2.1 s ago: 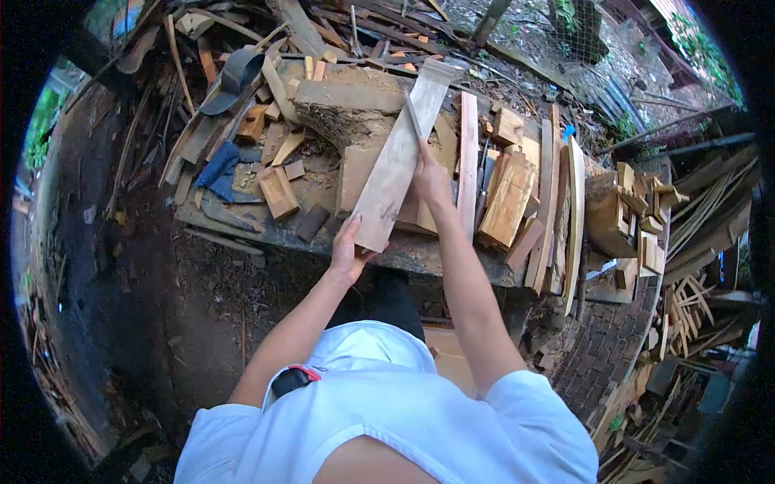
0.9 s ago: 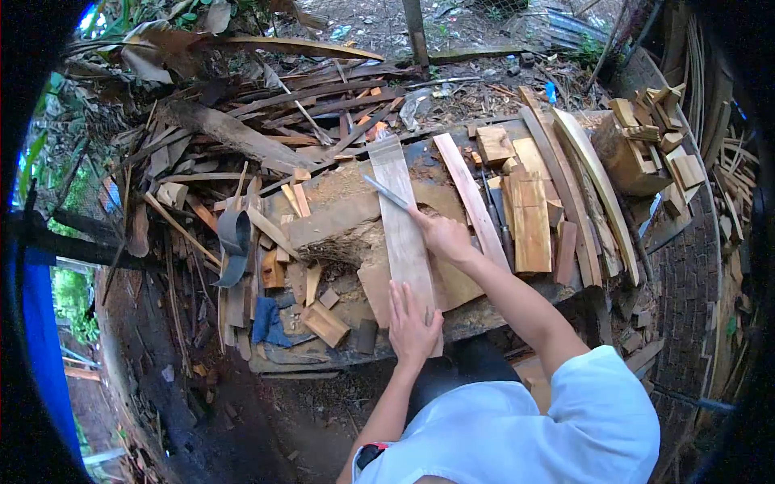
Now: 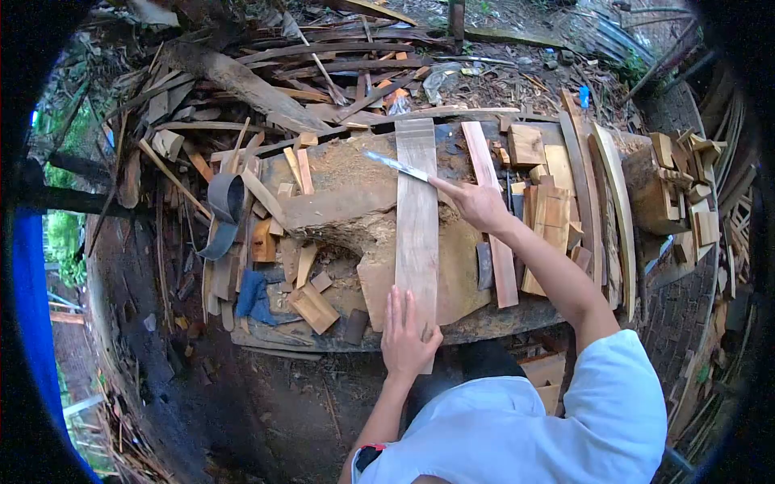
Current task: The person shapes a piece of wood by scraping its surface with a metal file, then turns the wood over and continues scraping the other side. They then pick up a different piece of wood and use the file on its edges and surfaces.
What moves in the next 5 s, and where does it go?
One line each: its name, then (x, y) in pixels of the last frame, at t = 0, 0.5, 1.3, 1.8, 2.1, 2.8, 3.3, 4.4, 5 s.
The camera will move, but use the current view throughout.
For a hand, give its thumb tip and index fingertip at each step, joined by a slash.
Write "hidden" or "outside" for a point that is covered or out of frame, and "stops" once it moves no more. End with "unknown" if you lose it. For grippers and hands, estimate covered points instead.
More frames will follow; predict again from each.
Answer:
curved pale wooden plank: (417, 236) (417, 236) (416, 217) (416, 233) (418, 232) (418, 231) (418, 235) (415, 232) (413, 226)
metal file: (398, 167) (442, 161) (478, 208) (390, 141) (394, 148) (391, 157) (396, 149) (439, 132) (479, 204)
right hand: (454, 193)/(430, 174) (459, 189)/(452, 165) (485, 229)/(487, 212) (448, 162)/(426, 148) (453, 169)/(428, 154) (455, 169)/(425, 160) (462, 164)/(432, 151) (455, 157)/(449, 134) (488, 227)/(482, 219)

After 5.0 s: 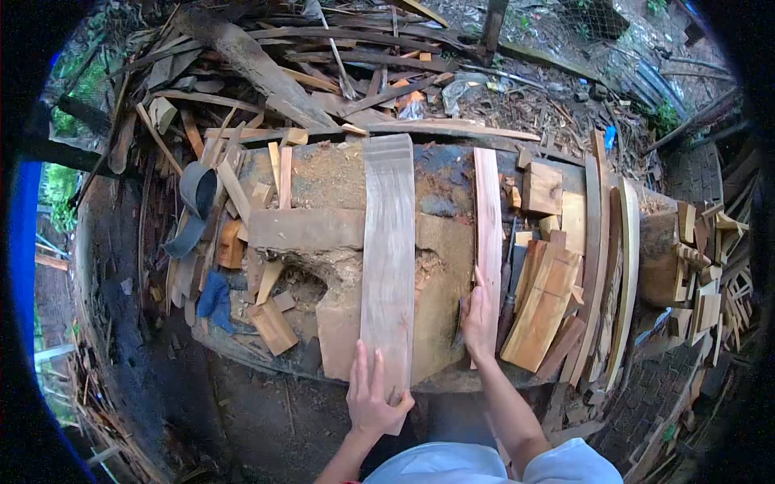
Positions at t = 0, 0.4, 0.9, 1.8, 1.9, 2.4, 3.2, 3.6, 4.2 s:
curved pale wooden plank: (389, 272) (389, 298) (381, 339) (375, 345) (377, 344) (382, 341) (380, 344) (378, 349) (382, 344)
metal file: (473, 257) (478, 298) (443, 393) (374, 405) (380, 404) (381, 401) (355, 355) (362, 339) (369, 367)
left hand: (403, 393)/(378, 352) (408, 392)/(374, 353) (378, 419)/(351, 371) (370, 419)/(372, 389) (375, 420)/(375, 393) (387, 430)/(374, 384) (374, 429)/(377, 395) (374, 432)/(379, 401) (390, 414)/(371, 368)
right hand: (478, 288)/(473, 273) (473, 334)/(480, 309) (429, 429)/(445, 405) (382, 440)/(394, 419) (390, 440)/(402, 419) (392, 440)/(399, 417) (398, 408)/(387, 388) (404, 396)/(394, 371) (404, 421)/(398, 403)

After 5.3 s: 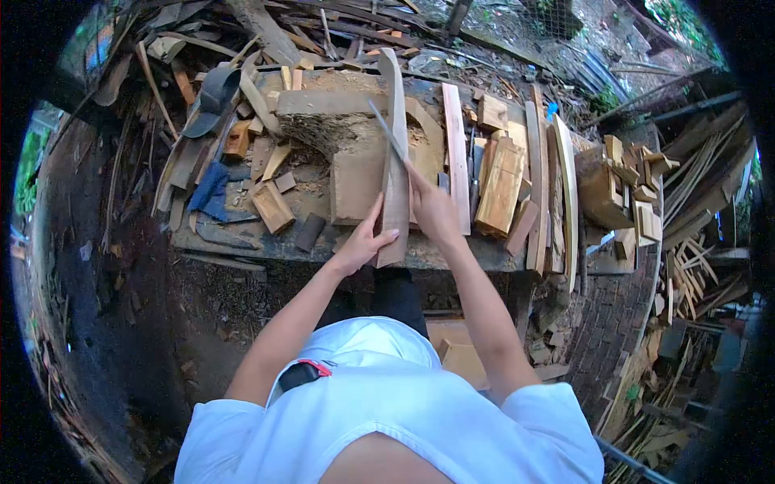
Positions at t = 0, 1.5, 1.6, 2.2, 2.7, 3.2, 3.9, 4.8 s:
metal file: (387, 131) (388, 117) (384, 144) (388, 113) (389, 95) (391, 86) (391, 103) (390, 87)
left hand: (399, 234)/(385, 195) (397, 232)/(383, 194) (397, 232)/(382, 194) (397, 233)/(382, 195) (396, 235)/(380, 193) (400, 231)/(386, 193) (400, 163)/(386, 139) (394, 163)/(385, 139)
right hand: (414, 187)/(407, 159) (416, 169)/(409, 150) (414, 199)/(404, 176) (414, 164)/(408, 140) (416, 145)/(408, 122) (415, 131)/(407, 109) (418, 154)/(410, 129) (425, 138)/(410, 109)

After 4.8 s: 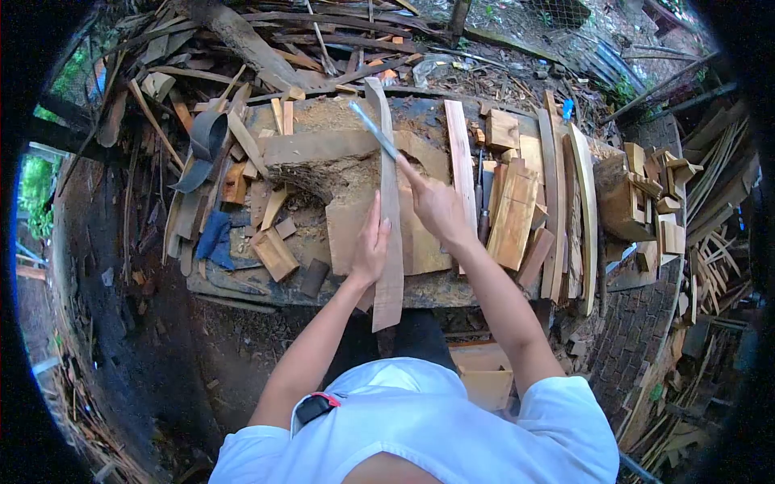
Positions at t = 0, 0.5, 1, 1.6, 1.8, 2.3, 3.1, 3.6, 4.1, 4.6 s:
curved pale wooden plank: (390, 201) (390, 198) (389, 202) (389, 206) (388, 209) (387, 219) stops
metal file: (374, 131) (369, 106) (370, 78) (374, 165) (375, 230) (366, 249) (359, 278) (362, 283) (364, 269) (371, 247)
right hand: (419, 186)/(399, 155) (409, 155)/(392, 126) (401, 122)/(389, 97) (416, 228)/(405, 197) (417, 300)/(402, 269) (405, 313)/(392, 284) (397, 339)/(385, 315) (398, 342)/(389, 317) (401, 331)/(390, 305) (404, 310)/(396, 281)

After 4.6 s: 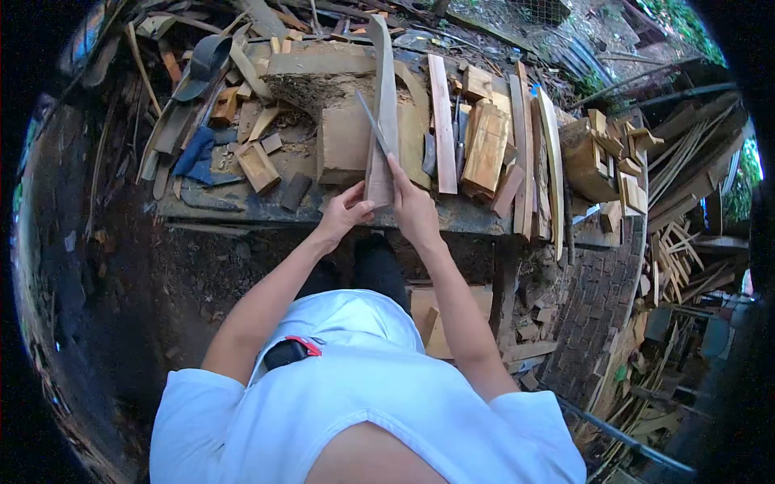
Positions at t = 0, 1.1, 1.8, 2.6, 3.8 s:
metal file: (373, 123) (375, 152) (377, 101) (378, 95) (373, 116)
left hand: (373, 202)/(367, 183) (379, 193)/(366, 166) stops
right hand: (398, 190)/(394, 156) (406, 224)/(397, 191) (402, 165)/(397, 138) (402, 147)/(397, 123) (398, 171)/(394, 144)

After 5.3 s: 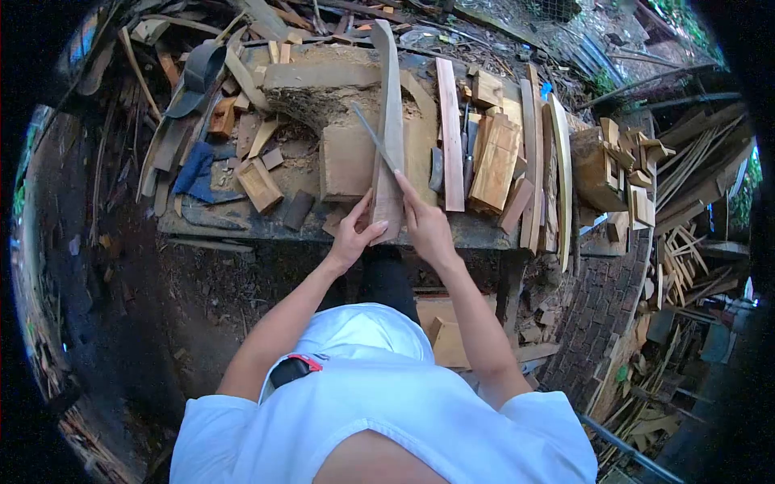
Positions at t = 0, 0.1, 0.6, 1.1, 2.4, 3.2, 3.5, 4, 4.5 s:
metal file: (374, 138) (378, 105) (379, 94) (376, 93) (375, 88) (371, 109) (374, 86) stops
right hand: (406, 196)/(400, 165) (407, 166)/(401, 138) (404, 153)/(398, 126) (405, 156)/(400, 126) (403, 141)/(398, 117) (403, 169)/(395, 142) (400, 144)/(395, 115) (405, 154)/(396, 126) (408, 143)/(400, 118)

